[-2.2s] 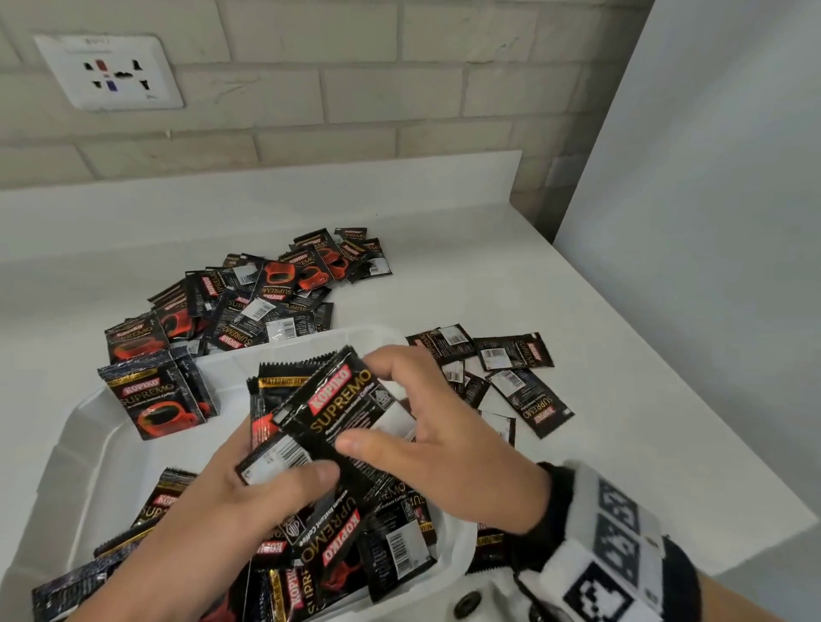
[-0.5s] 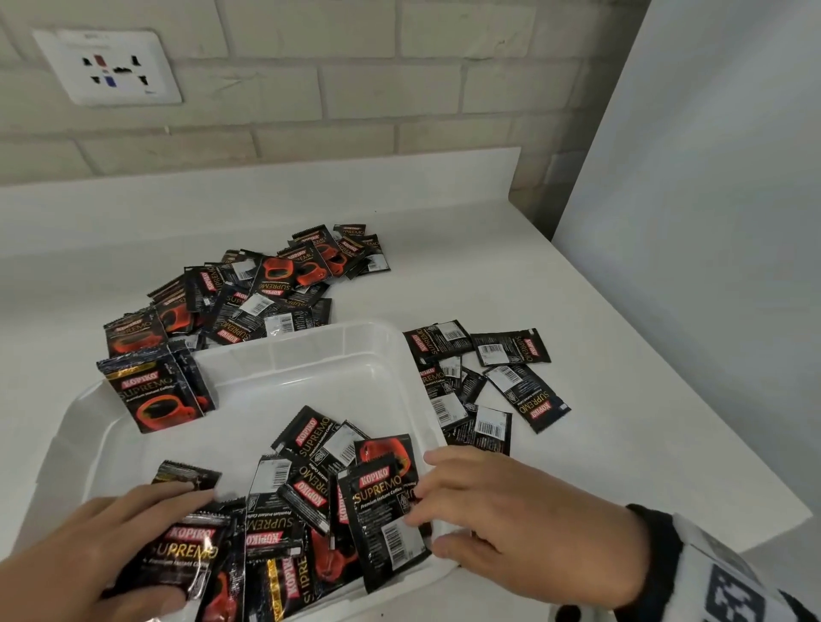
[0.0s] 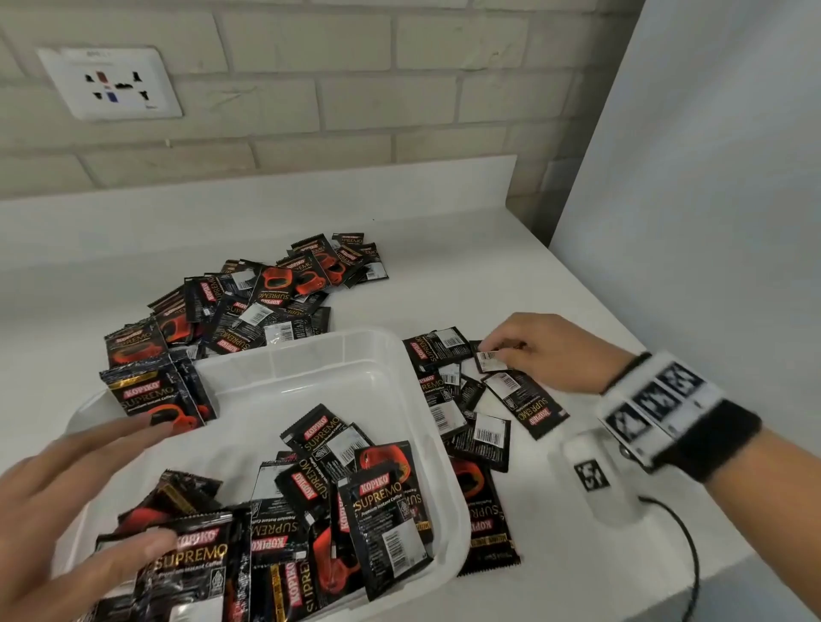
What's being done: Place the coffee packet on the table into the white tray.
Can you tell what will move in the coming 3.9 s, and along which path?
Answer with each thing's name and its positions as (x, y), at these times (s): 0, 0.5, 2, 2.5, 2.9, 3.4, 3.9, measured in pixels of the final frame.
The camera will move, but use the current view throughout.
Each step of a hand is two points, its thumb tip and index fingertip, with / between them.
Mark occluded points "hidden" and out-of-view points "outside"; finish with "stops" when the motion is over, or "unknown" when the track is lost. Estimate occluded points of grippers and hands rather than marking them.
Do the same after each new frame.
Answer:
bunch of black coffee packets: hidden hidden hidden (358, 380) (260, 429) (306, 494) (347, 550)
bunch of black and red coffee packets: (439, 349) (439, 349) (439, 349) (439, 349) (439, 349) (441, 348) (319, 510)

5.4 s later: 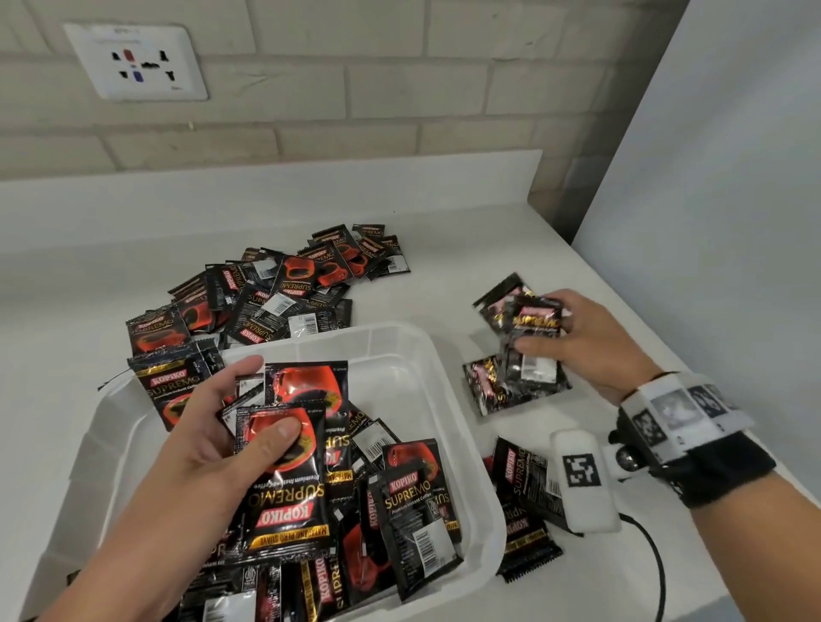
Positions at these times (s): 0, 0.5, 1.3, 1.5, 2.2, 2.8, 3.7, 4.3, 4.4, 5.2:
bunch of black coffee packets: (250, 410) (271, 391) (308, 406) (295, 394) (294, 460) (266, 546) (262, 560) hidden hidden hidden
bunch of black and red coffee packets: (290, 468) (316, 450) (327, 445) (315, 427) (274, 492) (241, 579) hidden hidden hidden hidden
bunch of black coffee packets: (520, 346) (455, 329) (384, 339) (375, 347) (255, 429) (234, 518) (239, 532) hidden hidden hidden
bunch of black coffee packets: (526, 503) (526, 503) (526, 503) (526, 503) (526, 503) (529, 485) (550, 438) (402, 546) (401, 545) (404, 554)
left hand: (301, 449)/(273, 339) (320, 393)/(286, 306) (328, 398)/(336, 355) (298, 372)/(320, 359) (283, 451)/(247, 385) outside/(231, 463) (241, 562)/(238, 438) (196, 584)/(203, 442) outside/(190, 467) (43, 556)/(85, 455)
right hand: (511, 347)/(522, 307) (458, 340)/(472, 280) (401, 323)/(401, 311) (401, 329)/(393, 313) (479, 367)/(469, 339) (509, 484)/(526, 467) (537, 418)/(533, 387) (392, 526)/(322, 457) (389, 515)/(324, 443) (282, 472)/(300, 449)

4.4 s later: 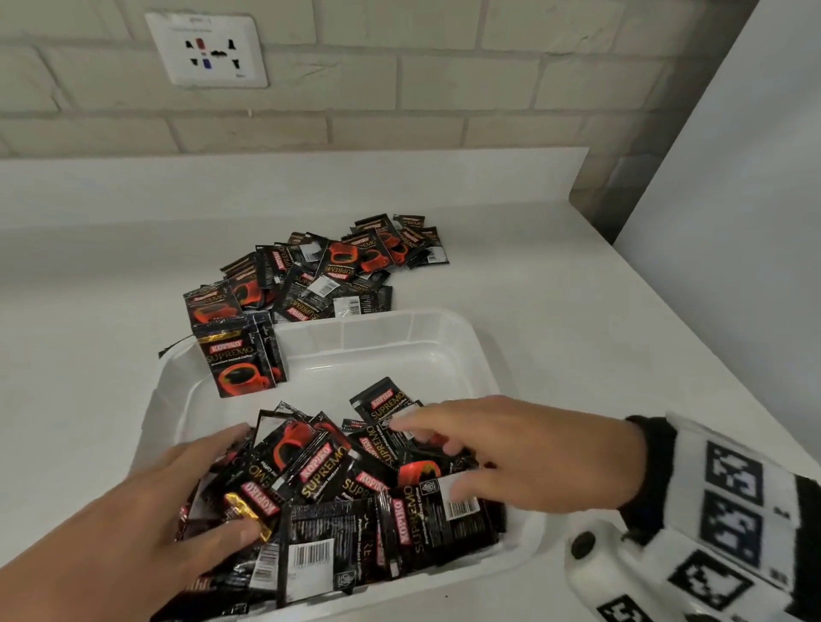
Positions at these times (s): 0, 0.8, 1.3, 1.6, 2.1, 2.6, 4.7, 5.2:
bunch of black and red coffee packets: hidden hidden hidden hidden hidden hidden (547, 395) (553, 425)
left hand: (249, 562)/(258, 422) (127, 490)/(156, 408) (137, 485)/(175, 412) (120, 475)/(167, 403) (142, 460)/(162, 408) (136, 319)/(151, 295) unknown
right hand: (434, 487)/(374, 414) (330, 440)/(343, 423) (310, 397)/(322, 355) (257, 455)/(238, 413) (240, 381)/(231, 376) (439, 247)/(436, 230) (518, 428)/(520, 350) (551, 409)/(578, 402)

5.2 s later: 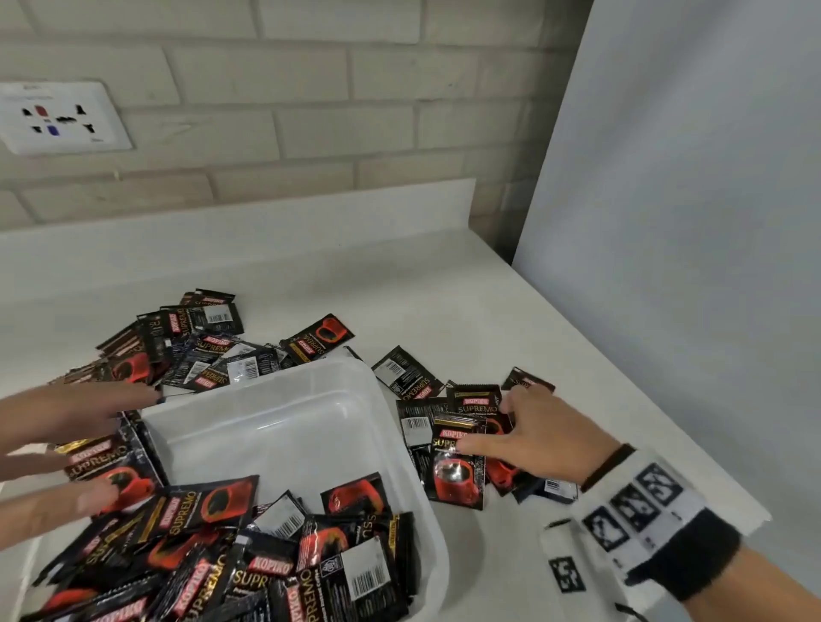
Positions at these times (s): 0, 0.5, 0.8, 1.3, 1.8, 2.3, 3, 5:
bunch of black and red coffee packets: (459, 459) (474, 446) (469, 410) (357, 436) (343, 446) (340, 449) (303, 430) (115, 620)
bunch of black and red coffee packets: (503, 464) (503, 464) (503, 464) (503, 460) (503, 446) (493, 400) (439, 356) (337, 593)
bunch of black coffee packets: hidden hidden hidden hidden hidden hidden (515, 400) (530, 414)
right hand: (449, 446)/(485, 428) (467, 443)/(467, 413) (471, 413)/(490, 373) (451, 403)/(459, 391) (488, 463)/(497, 410) (470, 396)/(476, 372) (417, 347)/(425, 313) (548, 438)/(543, 413)

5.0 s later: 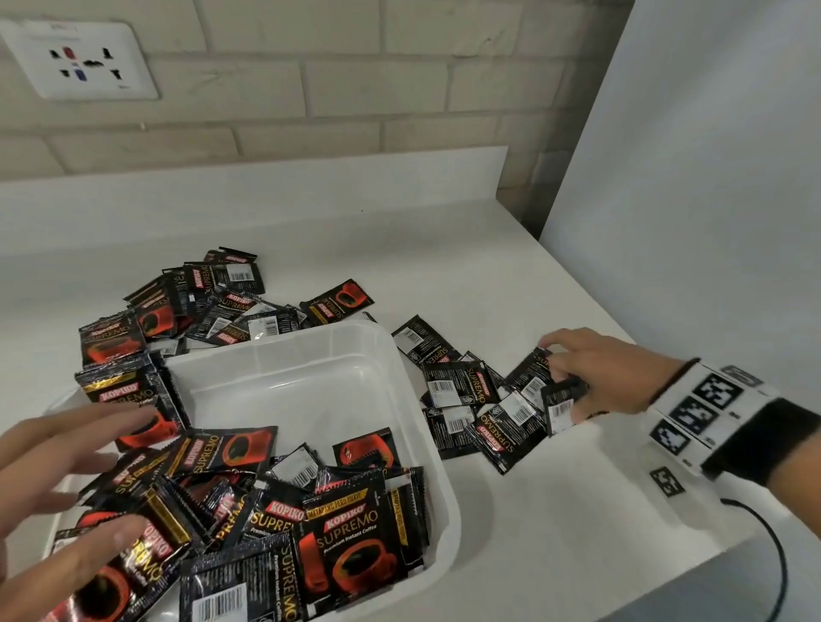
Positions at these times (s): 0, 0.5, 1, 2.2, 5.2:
bunch of black coffee packets: (549, 391) (556, 381) (507, 426) (490, 402) (193, 547)
right hand: (566, 416)/(564, 389) (565, 408)/(552, 361) (506, 442)/(487, 420) (497, 435)/(472, 365) unknown

